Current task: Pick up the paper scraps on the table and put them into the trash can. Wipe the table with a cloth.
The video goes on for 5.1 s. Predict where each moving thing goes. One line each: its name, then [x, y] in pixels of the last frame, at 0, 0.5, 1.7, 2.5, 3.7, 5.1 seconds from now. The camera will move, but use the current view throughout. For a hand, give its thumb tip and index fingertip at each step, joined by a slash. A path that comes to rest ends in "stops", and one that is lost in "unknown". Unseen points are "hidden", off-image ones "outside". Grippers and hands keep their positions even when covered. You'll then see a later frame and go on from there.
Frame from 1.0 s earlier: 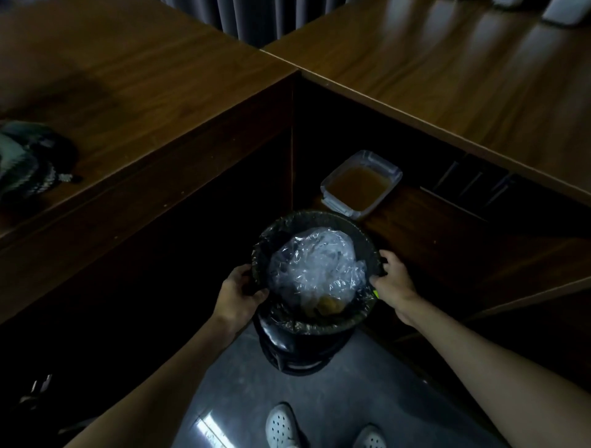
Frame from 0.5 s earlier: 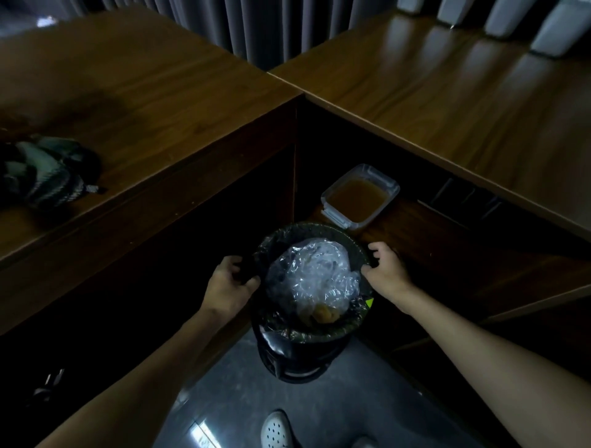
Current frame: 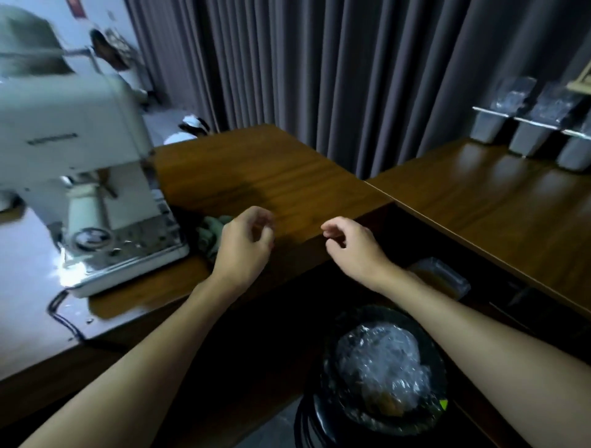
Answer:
green cloth: [211, 236] [247, 238] [292, 198] [294, 212] [306, 197] [341, 171]
left hand: [269, 223]/[276, 217] [242, 245]/[233, 210] [278, 166]/[279, 169] [282, 187]/[284, 175] [310, 151]/[312, 156] [317, 181]/[318, 180]
right hand: [329, 239]/[320, 227] [259, 236]/[244, 223] [319, 164]/[314, 163] [328, 176]/[330, 172] [328, 162]/[337, 168] [364, 113]/[359, 112]

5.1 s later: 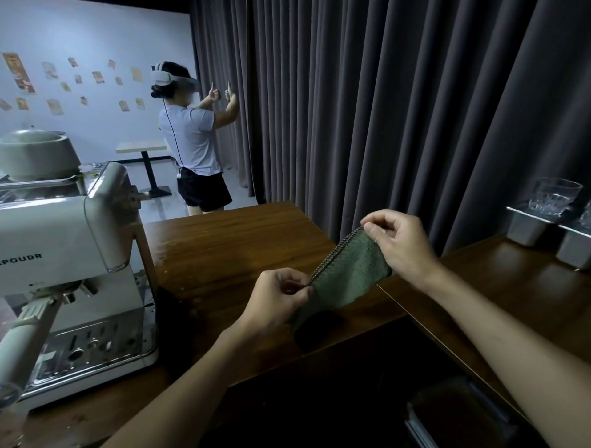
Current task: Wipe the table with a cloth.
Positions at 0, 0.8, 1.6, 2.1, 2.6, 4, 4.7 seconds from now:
green cloth: [344, 274] [317, 284] [321, 312] [332, 317] [315, 316] [246, 326] [237, 348]
left hand: [310, 290]/[311, 289] [279, 287]/[289, 278] [312, 298]/[313, 287] [359, 291]/[361, 288] [353, 290]/[360, 284] [232, 335]/[227, 335] [223, 369]/[223, 336]
right hand: [365, 224]/[359, 224] [361, 273]/[353, 274] [355, 303]/[368, 304] [376, 299]/[387, 301] [359, 310]/[372, 304] [244, 336]/[242, 322] [242, 357]/[237, 336]

